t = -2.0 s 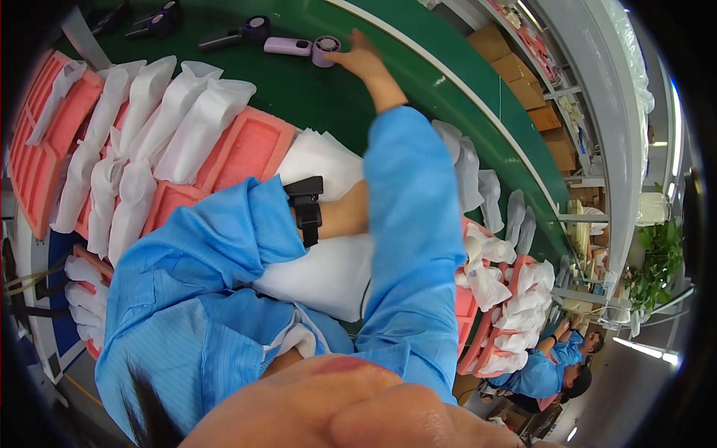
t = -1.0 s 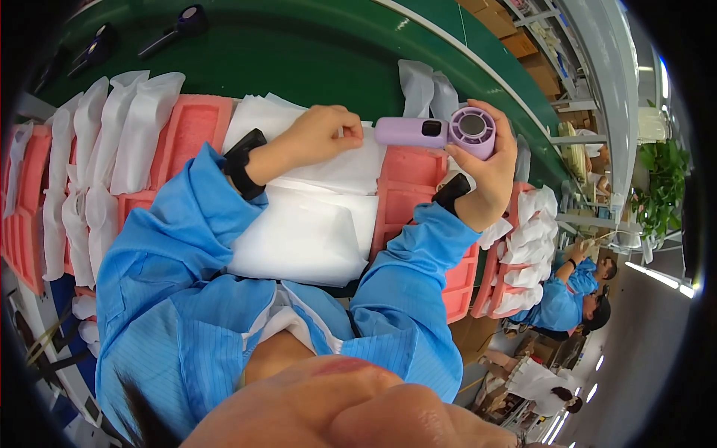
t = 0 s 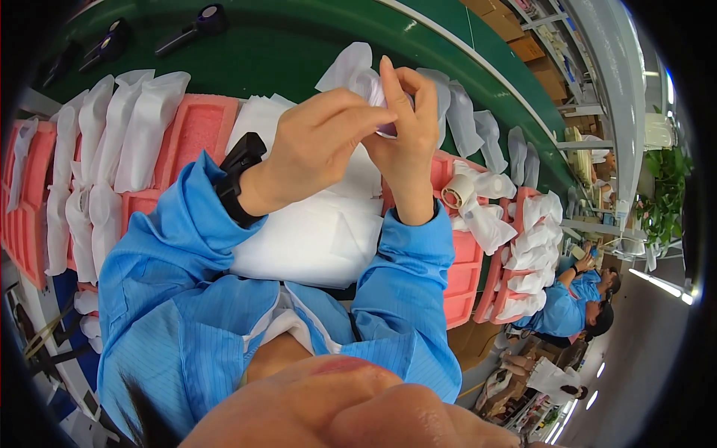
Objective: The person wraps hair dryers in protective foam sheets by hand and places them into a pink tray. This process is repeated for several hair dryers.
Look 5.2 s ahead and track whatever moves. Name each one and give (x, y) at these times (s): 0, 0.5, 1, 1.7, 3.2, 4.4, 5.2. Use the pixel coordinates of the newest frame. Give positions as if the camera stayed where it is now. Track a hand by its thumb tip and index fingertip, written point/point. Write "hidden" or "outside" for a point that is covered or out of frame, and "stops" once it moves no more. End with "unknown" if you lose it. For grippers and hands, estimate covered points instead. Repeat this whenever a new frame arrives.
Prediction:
lilac hair dryer: (375, 101) (392, 96) (359, 89) (323, 87) hidden hidden hidden
dark gray and purple hair dryer: (195, 29) (195, 29) (195, 29) (195, 29) (195, 29) (374, 92) (417, 95)
white foam sleeve: (352, 76) (385, 83) (361, 87) (334, 80) hidden hidden hidden
left hand: (365, 123)/(379, 107) (360, 123)/(385, 95) (355, 119)/(369, 67) (337, 39)/(329, 16) unknown
right hand: (356, 116)/(375, 64) (367, 102)/(403, 66) (349, 119)/(372, 78) (378, 139)/(369, 102) (356, 121)/(349, 102) (386, 110)/(414, 55) (422, 111)/(455, 76)

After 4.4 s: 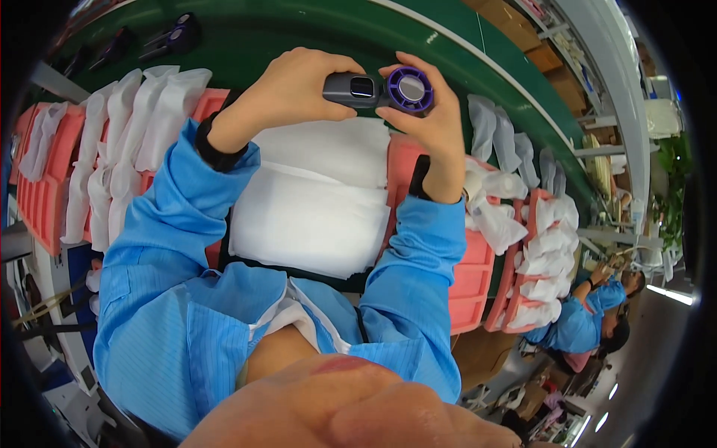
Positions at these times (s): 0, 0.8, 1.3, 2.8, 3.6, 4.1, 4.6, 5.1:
dark gray and purple hair dryer: (379, 91) (415, 89) (410, 109) (340, 65) (397, 67) stops
dark gray and purple hair dryer: (168, 45) (168, 45) (168, 45) (168, 45) (168, 45) (168, 45) (230, 44) (386, 20)
white foam sleeve: hidden (344, 150) (331, 89) (333, 53) (394, 66) stops
left hand: (349, 110)/(353, 81) (362, 156)/(360, 148) (344, 85)/(342, 86) (348, 97)/(334, 56) (367, 142)/(362, 129) (377, 161)/(375, 146) (376, 147)/(378, 140) (368, 145)/(365, 141)
right hand: (384, 102)/(409, 51) (417, 102)/(448, 68) (414, 130)/(440, 79) (364, 108)/(379, 79) (398, 108)/(405, 82) (330, 77)/(331, 54) (240, 51)/(264, 28) (459, 75)/(490, 47)

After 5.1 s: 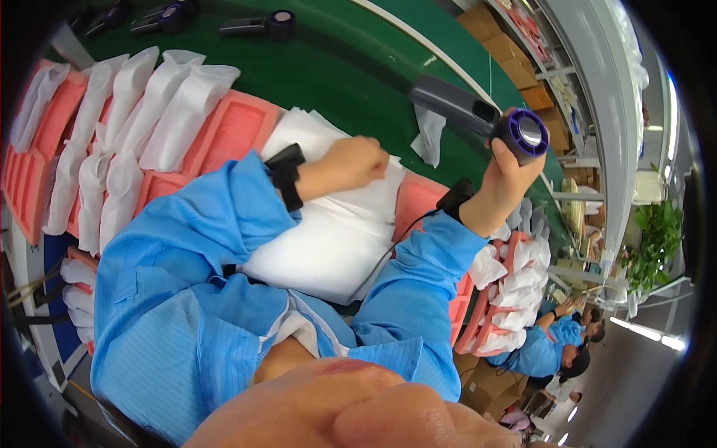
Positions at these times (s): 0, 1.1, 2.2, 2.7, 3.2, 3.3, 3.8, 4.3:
dark gray and purple hair dryer: (484, 118) (466, 168) (462, 168) (440, 137) (393, 133) (394, 123) (390, 120) (392, 105)
white foam sleeve: hidden (355, 163) (378, 138) (371, 83) (370, 92) (372, 101) (380, 106) (394, 100)
left hand: (373, 173)/(370, 169) (374, 149)/(370, 145) (377, 117)/(374, 119) (372, 91)/(371, 84) (380, 138)/(388, 127) (384, 151)/(398, 141) (380, 135)/(409, 91) (386, 129)/(385, 100)
right hand: (482, 135)/(511, 110) (466, 181)/(504, 154) (447, 178)/(488, 148) (417, 148)/(464, 131) (360, 137)/(403, 95) (368, 134)/(412, 93) (366, 145)/(412, 99) (378, 133)/(397, 117)

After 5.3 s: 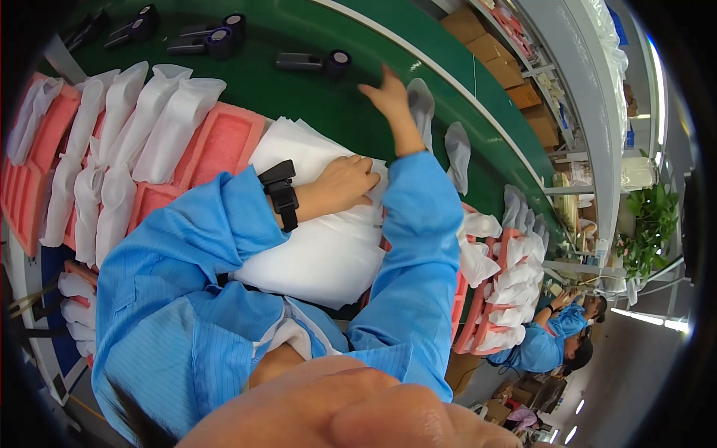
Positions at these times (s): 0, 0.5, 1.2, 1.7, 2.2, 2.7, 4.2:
dark gray and purple hair dryer: (316, 63) (379, 75) (433, 164) (429, 141) (389, 128) (384, 130) (438, 112)
white foam sleeve: hidden (348, 183) (359, 138) (369, 93) (363, 98) (374, 120) (438, 112)
left hand: (365, 202)/(368, 185) (370, 184)/(368, 178) (372, 113)/(368, 116) (378, 108)/(373, 102) (387, 157)/(397, 147) (382, 143)/(407, 107) (374, 204)/(375, 188)
right hand: (360, 88)/(383, 70) (387, 83)/(411, 65) (424, 173)/(461, 145) (415, 156)/(466, 143) (366, 140)/(404, 107) (365, 160)/(412, 110) (367, 91)/(387, 73)

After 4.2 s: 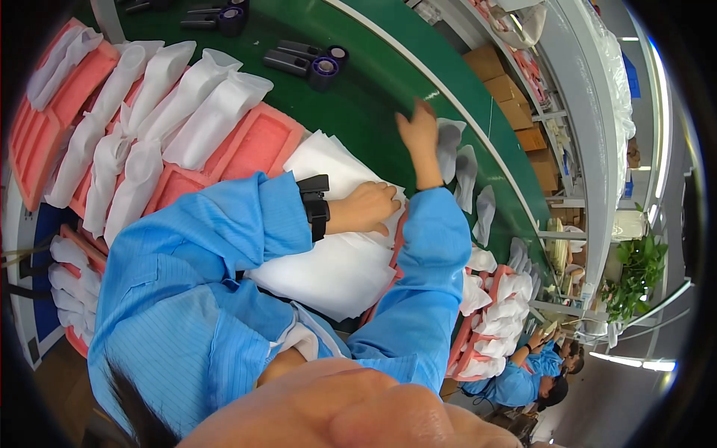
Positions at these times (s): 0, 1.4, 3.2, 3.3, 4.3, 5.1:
dark gray and purple hair dryer: (305, 67) (471, 202) (454, 155) (457, 155) (479, 167) (467, 140)
white foam sleeve: hidden (478, 194) (505, 181) (496, 175) (512, 188) (468, 140)
left hand: (385, 225)/(388, 210) (410, 157)/(403, 159) (417, 146)/(420, 107) (415, 143)/(417, 105) (413, 145)/(408, 131) (402, 200)/(401, 187)
right hand: (394, 117)/(415, 103) (439, 212)/(466, 181) (380, 179)/(399, 150) (389, 174)/(408, 149) (406, 162)/(428, 158) (440, 151)/(451, 152)

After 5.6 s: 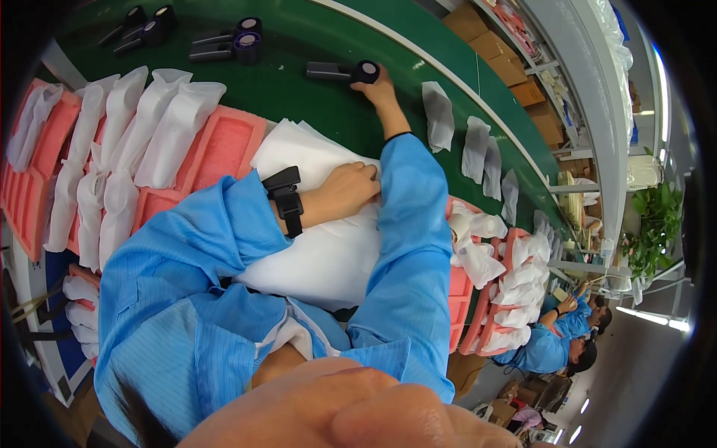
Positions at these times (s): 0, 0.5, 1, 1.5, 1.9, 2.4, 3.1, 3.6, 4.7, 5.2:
dark gray and purple hair dryer: (344, 72) (459, 123) (406, 148) (390, 141) (409, 133) (375, 132) (391, 119) (387, 121) (384, 115) (389, 114)
white foam sleeve: hidden (365, 183) (366, 135) (368, 119) (394, 116) (391, 126) (392, 111) (377, 114) (376, 108) (383, 108)
left hand: (372, 202)/(370, 193) (380, 170)/(376, 167) (372, 110)/(372, 113) (379, 133)/(390, 116) (382, 155)/(402, 125) (374, 150)/(392, 98) (360, 95)/(352, 87) (373, 115)/(367, 101) (364, 125)/(349, 97) (359, 115)/(362, 85)
right hand: (355, 87)/(381, 64) (469, 144)/(499, 119) (397, 163)/(420, 125) (369, 147)/(391, 99) (378, 132)/(418, 106) (353, 148)/(373, 115) (381, 143)/(394, 122) (381, 139)/(390, 117) (368, 135)/(391, 125) (363, 135)/(386, 129)

